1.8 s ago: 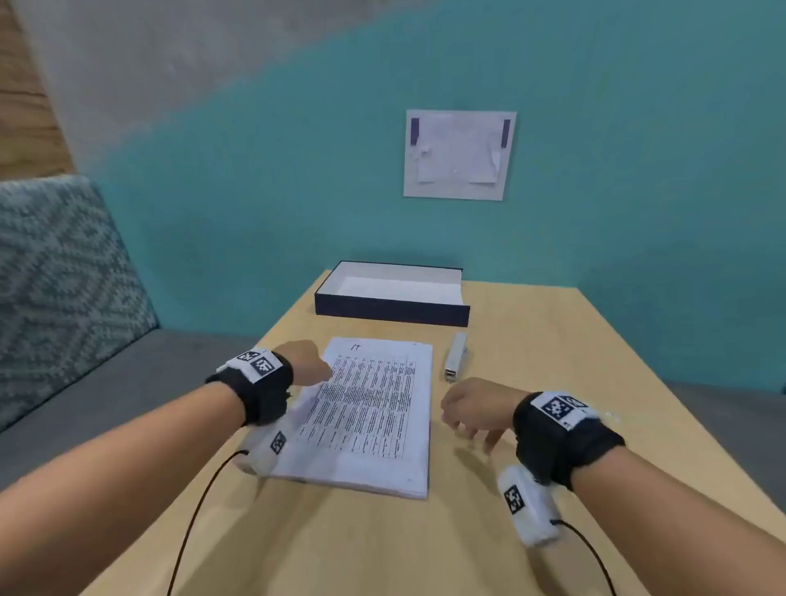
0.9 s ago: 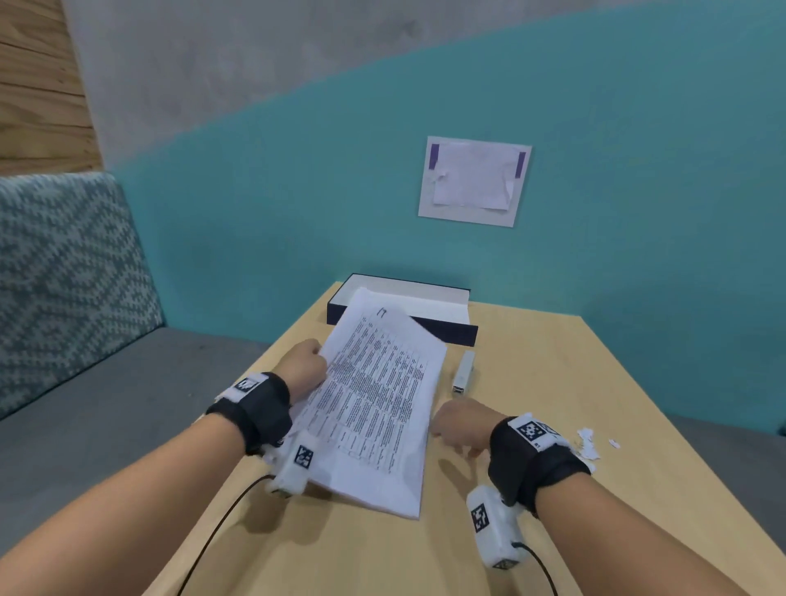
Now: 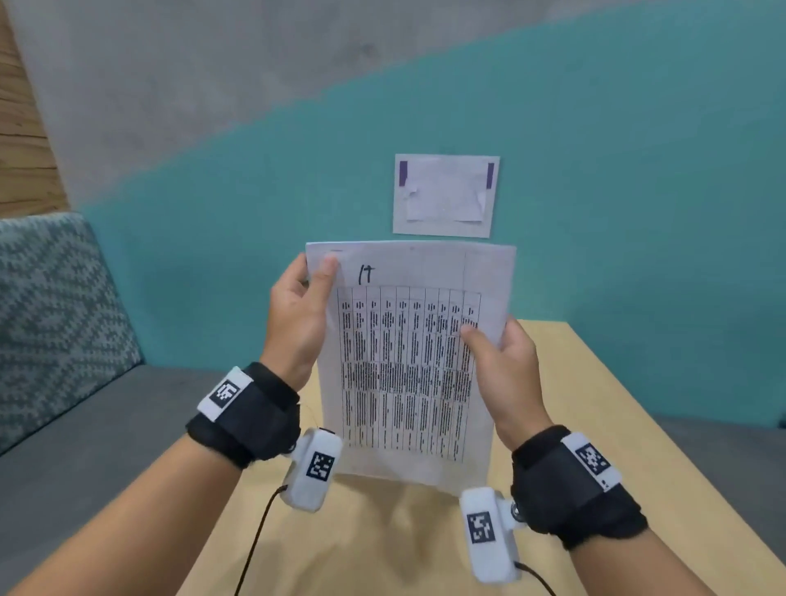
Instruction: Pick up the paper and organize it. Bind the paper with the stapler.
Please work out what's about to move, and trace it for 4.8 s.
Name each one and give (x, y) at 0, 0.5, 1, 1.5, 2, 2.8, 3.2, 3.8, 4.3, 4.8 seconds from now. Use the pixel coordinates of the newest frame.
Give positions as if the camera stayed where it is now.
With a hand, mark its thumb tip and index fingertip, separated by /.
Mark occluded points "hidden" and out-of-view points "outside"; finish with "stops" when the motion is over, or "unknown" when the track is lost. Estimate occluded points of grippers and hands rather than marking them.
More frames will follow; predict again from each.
stack of printed paper sheets: (407, 369) (400, 297) (405, 378) (402, 383) (360, 414) (346, 449) (357, 454) (378, 454) (383, 450) (389, 451)
light grey stapler: hidden hidden hidden hidden hidden (453, 384) (492, 331) (495, 282) (467, 285) (503, 289)
left hand: (330, 259)/(344, 261) (326, 143)/(336, 148) (345, 260)/(351, 264) (343, 249)/(346, 269) (311, 284)/(310, 306) (311, 336)/(318, 349) (322, 329)/(329, 339) (361, 297)/(350, 325) (371, 291)/(362, 317) (374, 288)/(370, 313)
right hand: (467, 324)/(465, 308) (471, 249)/(472, 226) (457, 345)/(456, 332) (457, 351)/(457, 336) (423, 370)/(415, 387) (447, 378)/(457, 403) (499, 328)/(511, 326) (535, 243)/(512, 257) (497, 234)/(478, 269) (546, 241)/(507, 271)

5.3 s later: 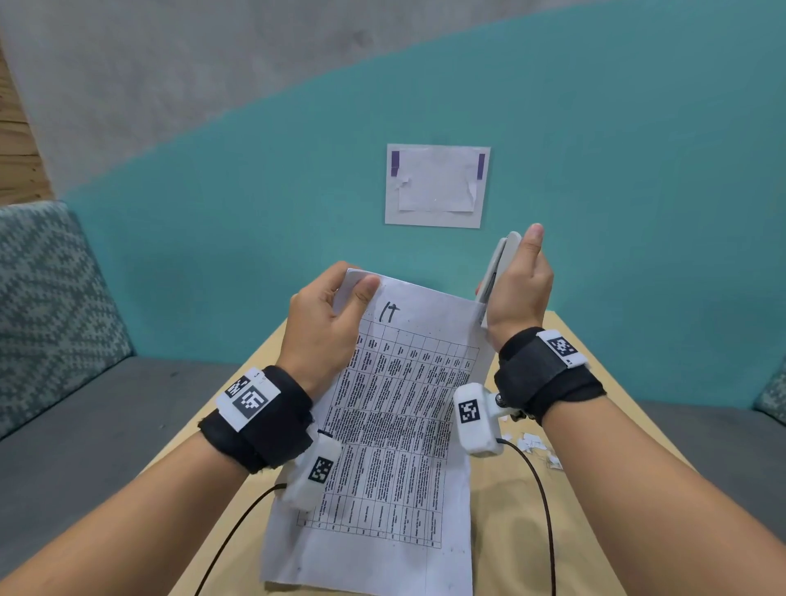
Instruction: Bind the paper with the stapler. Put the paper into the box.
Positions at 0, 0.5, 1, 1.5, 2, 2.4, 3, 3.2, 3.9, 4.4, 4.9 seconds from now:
stack of printed paper sheets: (389, 424) (389, 421) (361, 423) (351, 427) (361, 420) (358, 340) (398, 322) (407, 347) (387, 383) (394, 378) (415, 355)
light grey stapler: (496, 273) (494, 271) (497, 329) (454, 397) (458, 413) hidden hidden hidden hidden hidden hidden
left hand: (374, 272)/(371, 295) (372, 269)/(366, 294) (328, 273)/(322, 299) (319, 280)/(318, 303) (318, 271)/(317, 292) (240, 236)/(238, 269) (269, 304)/(272, 313) (289, 386)/(278, 391) (278, 434)/(280, 425) (285, 427)/(286, 413) (317, 371)/(313, 358)
right hand: (537, 220)/(498, 266) (526, 218)/(496, 258) (511, 306)/(521, 306) (449, 379)/(458, 388) (449, 388)/(457, 405) (510, 328)/(439, 373) (495, 356)/(489, 327) (506, 365)/(499, 340) (484, 393)/(470, 366) (489, 394)/(475, 361) (500, 355)/(494, 338)

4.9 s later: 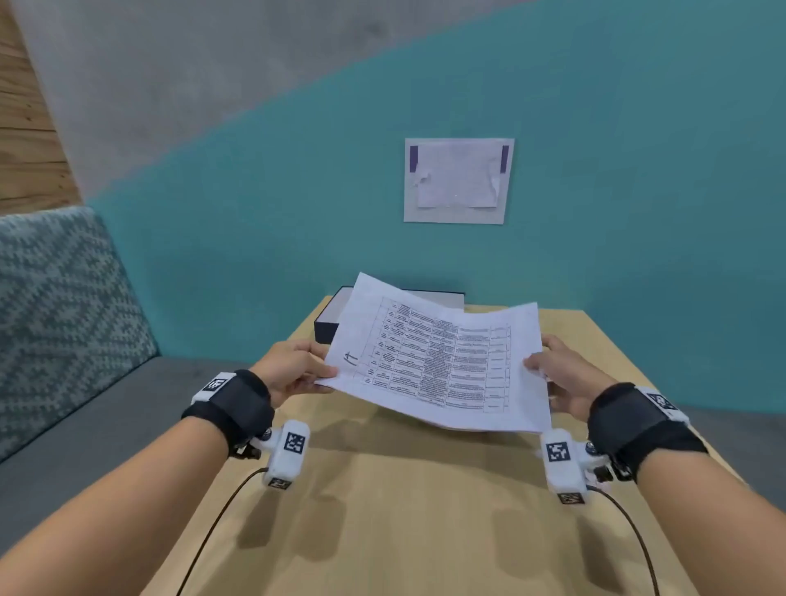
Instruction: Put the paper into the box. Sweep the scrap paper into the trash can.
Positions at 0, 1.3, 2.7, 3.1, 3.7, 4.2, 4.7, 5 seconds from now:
stack of printed paper sheets: (437, 361) (402, 316) (431, 325) stops
left hand: (334, 379)/(330, 365) (342, 315)/(340, 313) (459, 314)/(457, 321) unknown
right hand: (530, 362)/(522, 344) (459, 330)/(461, 326) (500, 345)/(499, 343) unknown

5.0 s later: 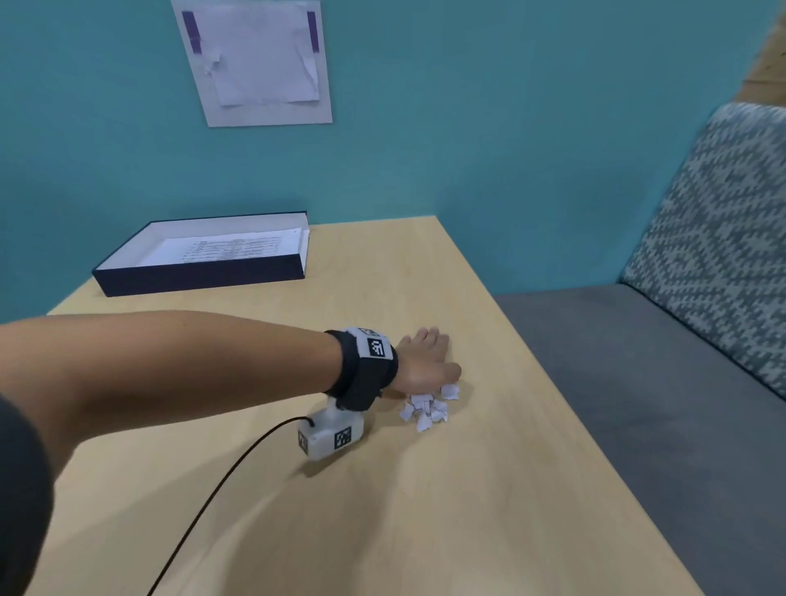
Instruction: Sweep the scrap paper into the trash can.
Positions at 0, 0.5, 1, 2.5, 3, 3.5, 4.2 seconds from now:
pile of white paper scraps: hidden hidden hidden hidden outside (558, 586) (512, 571)

